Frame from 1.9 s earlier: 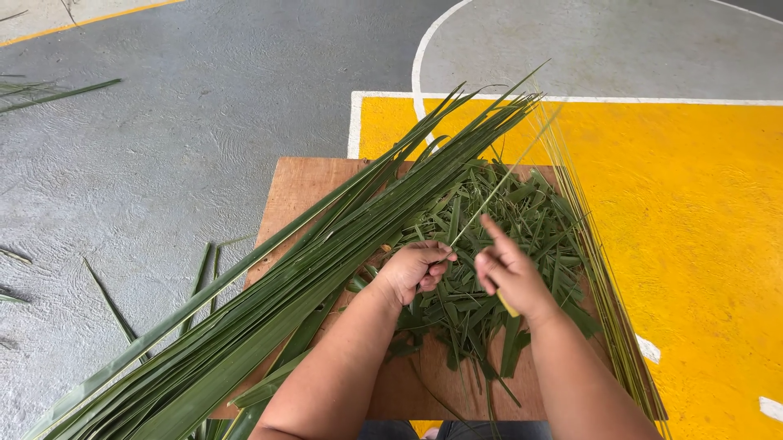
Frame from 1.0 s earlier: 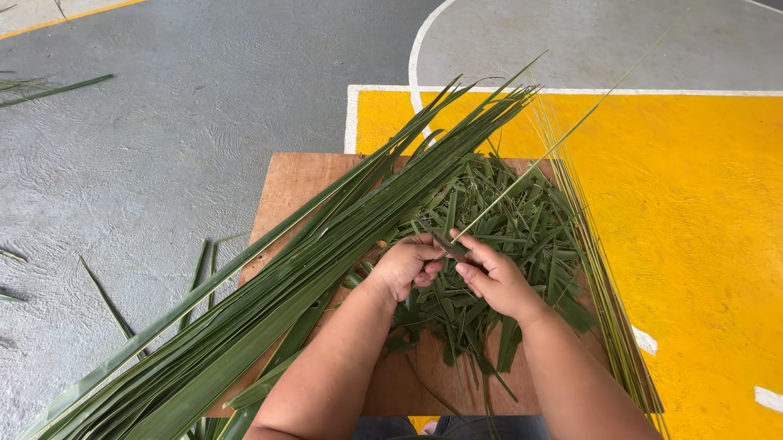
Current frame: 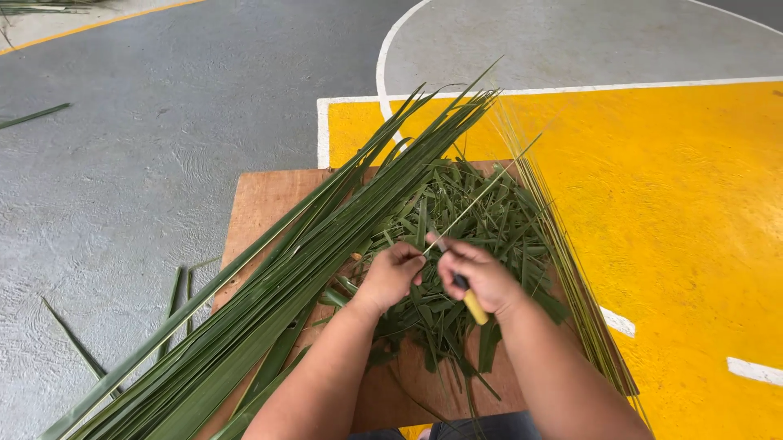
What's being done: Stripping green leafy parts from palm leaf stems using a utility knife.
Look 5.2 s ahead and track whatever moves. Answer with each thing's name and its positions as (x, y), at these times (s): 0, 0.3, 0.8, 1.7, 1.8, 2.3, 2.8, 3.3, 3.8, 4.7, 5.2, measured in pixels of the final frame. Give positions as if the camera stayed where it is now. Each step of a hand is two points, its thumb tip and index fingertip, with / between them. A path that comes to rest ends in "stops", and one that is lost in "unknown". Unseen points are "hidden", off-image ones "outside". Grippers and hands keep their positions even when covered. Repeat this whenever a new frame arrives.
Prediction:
yellow-handled utility knife: (456, 271) (488, 235) (437, 273) (451, 238) (456, 234) (483, 233) (441, 276) (440, 268) (434, 261) (477, 225) (480, 223)
long thin palm leaf stem: (472, 205) (478, 222) (469, 184) (467, 193) (471, 196) (452, 186) (467, 194) (466, 191) (452, 186) (478, 201) (454, 181)
right hand: (453, 251)/(436, 234) (485, 225)/(467, 216) (435, 270)/(424, 242) (448, 256)/(453, 228) (454, 251)/(460, 225) (479, 236)/(482, 206) (438, 272)/(425, 246) (438, 274)/(427, 244) (431, 270)/(428, 238) (474, 233)/(481, 209) (475, 235)/(481, 202)

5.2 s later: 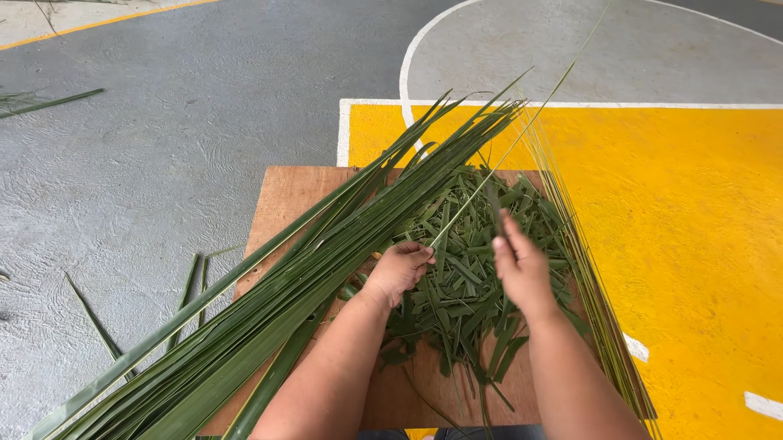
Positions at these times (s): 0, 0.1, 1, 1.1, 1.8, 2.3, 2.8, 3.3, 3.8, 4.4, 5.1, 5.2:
yellow-handled utility knife: (502, 232) (481, 248) (459, 266) (461, 267) (468, 246) (500, 235) (481, 271) (454, 262) (459, 261) (500, 234) (486, 260) (500, 252)
long thin palm leaf stem: (478, 188) (479, 190) (491, 193) (487, 190) (492, 200) (504, 208) (486, 199) (492, 192) (489, 192) (492, 228) (493, 216) (492, 227)
left hand: (431, 250)/(432, 259) (430, 249)/(431, 258) (434, 250)/(439, 259) (433, 250)/(438, 260) (441, 258)/(445, 267) (444, 265)/(445, 274) (441, 252)/(436, 264) (438, 255)/(447, 264) (441, 258)/(442, 275) (448, 269)/(446, 285) (435, 258)/(447, 272) (440, 264)/(445, 276)
right hand: (496, 243)/(504, 211) (477, 254)/(483, 219) (456, 276)/(448, 244) (457, 277)/(448, 245) (465, 260)/(469, 231) (496, 243)/(503, 213) (474, 259)/(471, 225) (451, 270)/(449, 239) (456, 270)/(454, 238) (494, 244)/(500, 214) (486, 245)/(472, 229) (499, 238)/(486, 221)

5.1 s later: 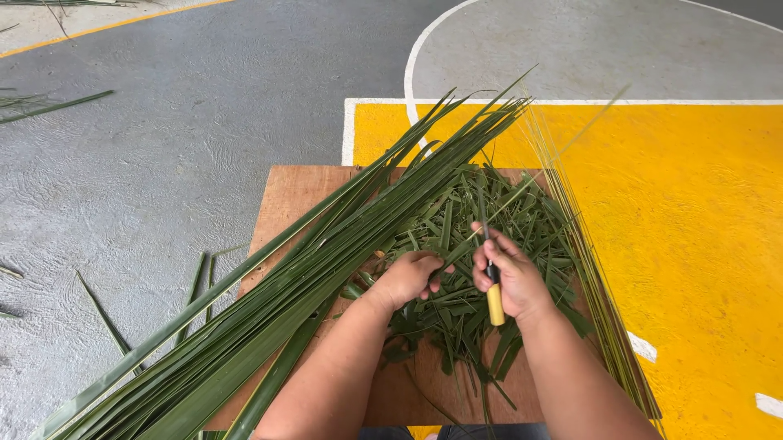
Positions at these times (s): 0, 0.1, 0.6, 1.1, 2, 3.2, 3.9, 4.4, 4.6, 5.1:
yellow-handled utility knife: (489, 258) (503, 250) (466, 275) (453, 272) (510, 232) (454, 266) (515, 230) (458, 278) (457, 276) (456, 262)
long thin palm leaf stem: (497, 214) (496, 224) (486, 192) (468, 183) (489, 195) (477, 188) (492, 201) (488, 197) (489, 195) (479, 189)
left hand: (438, 257)/(450, 270) (443, 263)/(449, 274) (436, 248)/(433, 254) (429, 244)/(439, 246) (441, 251)/(443, 266) (433, 251)/(436, 262) (442, 255)/(443, 269) (439, 252)/(443, 264) stops
right hand: (489, 243)/(475, 227) (502, 236)/(489, 219) (461, 266)/(461, 231) (448, 277)/(461, 228) (500, 238)/(530, 202) (450, 273)/(474, 223) (508, 239)/(546, 200) (452, 273)/(468, 225) stops

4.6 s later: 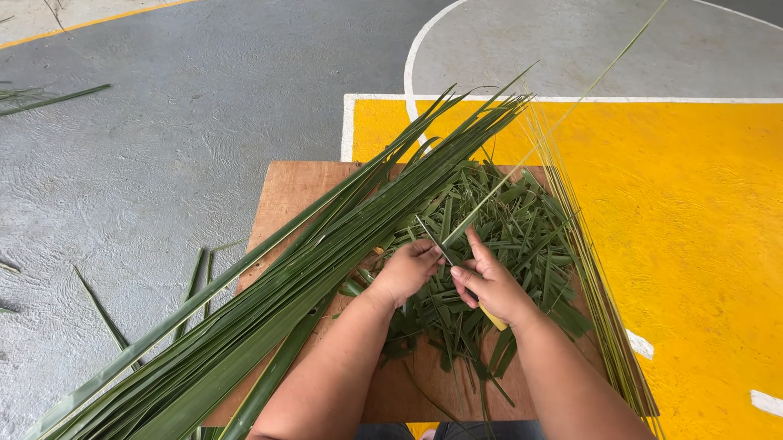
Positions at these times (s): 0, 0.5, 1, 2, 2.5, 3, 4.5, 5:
yellow-handled utility knife: (460, 274) (459, 259) (489, 234) (463, 273) (456, 258) (508, 224) (506, 232) (457, 259)
long thin palm leaf stem: (493, 192) (483, 186) (502, 201) (499, 194) (480, 182) (497, 201) (501, 214) (484, 184)
left hand: (440, 248)/(444, 259) (438, 248)/(440, 260) (445, 255)/(443, 268) (441, 250)/(441, 263) (434, 247)/(434, 261) (446, 251)/(447, 264) (452, 262)/(442, 280) (440, 246)/(446, 257)
right hand: (455, 270)/(469, 225) (455, 267)/(468, 224) (484, 244)/(507, 207) (460, 272)/(460, 228) (453, 267)/(452, 236) (501, 234)/(507, 208) (494, 240)/(500, 208) (453, 271)/(448, 236)

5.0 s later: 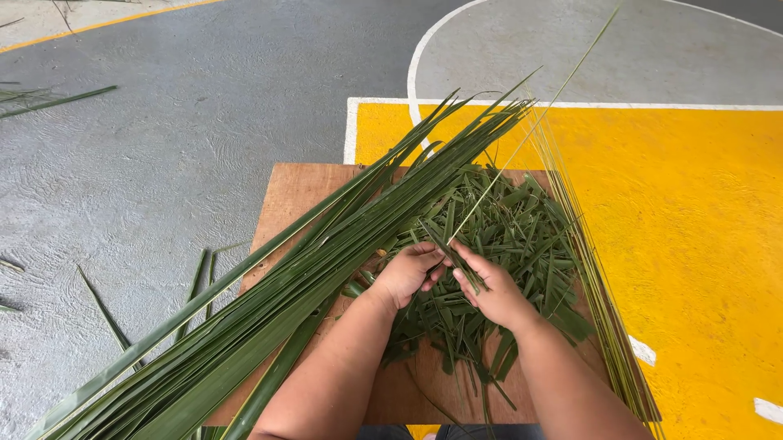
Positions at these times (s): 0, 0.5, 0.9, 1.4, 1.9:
yellow-handled utility knife: (460, 263) (484, 243) (476, 271) (482, 264) (461, 272)
long thin palm leaf stem: (488, 188) (496, 204) (504, 200) (486, 190) (483, 190)
left hand: (443, 250)/(449, 260) (450, 258)/(451, 273) (452, 256)/(456, 269) (437, 244)/(436, 251) (439, 243)/(447, 251)
right hand: (456, 274)/(451, 240) (480, 252)/(484, 221) (475, 259)/(456, 240) (481, 258)/(471, 227) (457, 273)/(461, 234)

